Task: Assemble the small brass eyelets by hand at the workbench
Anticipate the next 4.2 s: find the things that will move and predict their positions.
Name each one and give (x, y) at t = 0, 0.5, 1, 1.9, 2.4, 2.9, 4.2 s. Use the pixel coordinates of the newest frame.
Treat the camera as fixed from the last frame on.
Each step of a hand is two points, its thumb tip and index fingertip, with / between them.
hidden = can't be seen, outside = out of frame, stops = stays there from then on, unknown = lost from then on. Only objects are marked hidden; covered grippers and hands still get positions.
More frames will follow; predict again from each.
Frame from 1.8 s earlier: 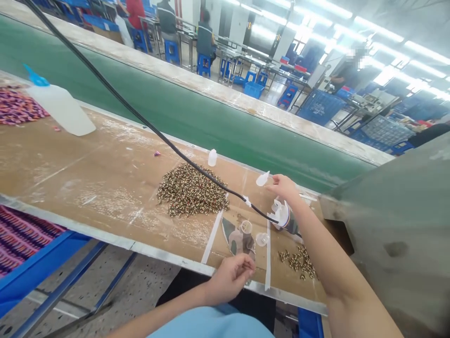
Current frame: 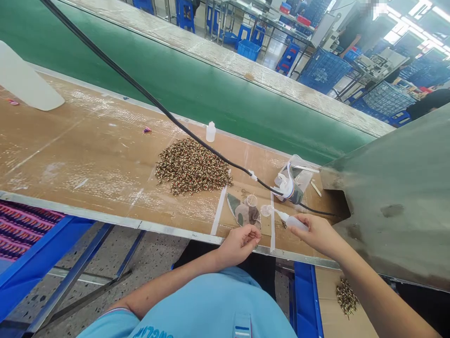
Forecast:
small white glue bottle: (294, 223) (295, 218) (296, 218) (296, 199) (265, 152) stops
left hand: (259, 241)/(260, 240) (259, 241)/(261, 240) (258, 241)/(260, 239) (260, 240)/(261, 241) (259, 242)/(260, 242) (259, 239)/(261, 240) (268, 243)/(262, 237)
right hand: (289, 226)/(288, 227) (292, 221)/(290, 221) (291, 222)/(289, 222) (291, 206)/(285, 197) (259, 154)/(260, 150) (260, 149)/(262, 146) (284, 219)/(288, 211)

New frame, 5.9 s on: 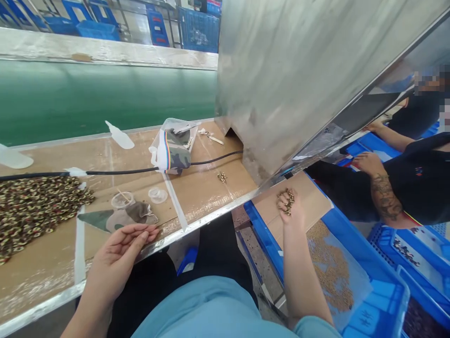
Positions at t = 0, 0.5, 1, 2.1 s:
handful of dark brass eyelets: (287, 201) (303, 197) (289, 201) hidden
right hand: (292, 185)/(289, 196) (310, 186)/(307, 186) (298, 192)/(296, 195) (211, 177)/(219, 181)

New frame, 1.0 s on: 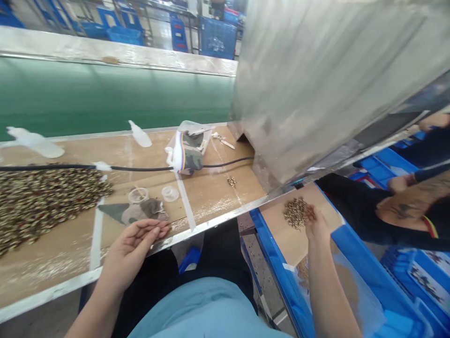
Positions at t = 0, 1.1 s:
right hand: (309, 203)/(306, 206) (223, 180)/(229, 185)

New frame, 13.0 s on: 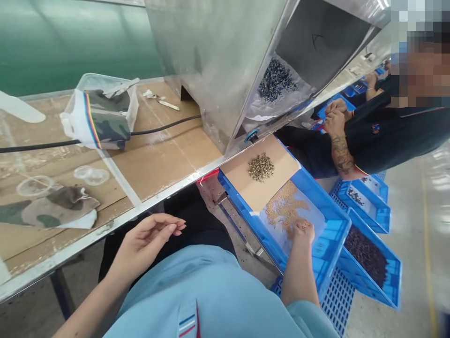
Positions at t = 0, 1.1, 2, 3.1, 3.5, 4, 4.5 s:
handful of tiny golden washers: hidden hidden (132, 154) (136, 157) (139, 156) (139, 156) (143, 154)
camouflage cloth with striped white trim: (101, 119) (101, 119) (101, 119) (101, 119) (93, 119) (91, 113) (97, 119)
left hand: (177, 225)/(177, 223) (171, 175)/(129, 143) (167, 173)/(122, 150) (170, 171)/(127, 152) stops

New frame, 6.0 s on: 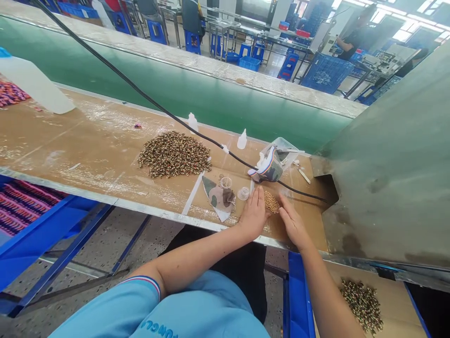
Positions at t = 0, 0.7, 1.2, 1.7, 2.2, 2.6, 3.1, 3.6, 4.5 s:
handful of tiny golden washers: (271, 201) (266, 201) (263, 198) (262, 198) (259, 198) (261, 199) (263, 201) (259, 200) (257, 202)
left hand: (266, 211)/(263, 187) (240, 230)/(246, 213) (206, 199)/(202, 183) (203, 197)/(200, 182) (203, 202)/(203, 186) (200, 202)/(200, 186) (197, 202)/(197, 186) (200, 201)/(199, 187) (204, 201)/(202, 188)
right hand: (278, 209)/(276, 192) (256, 219)/(276, 192) (259, 205)/(272, 189) (255, 198)/(272, 188) (251, 205)/(264, 192) (245, 208)/(254, 192) (275, 214)/(283, 198) (259, 207)/(265, 190) (252, 210)/(259, 190)

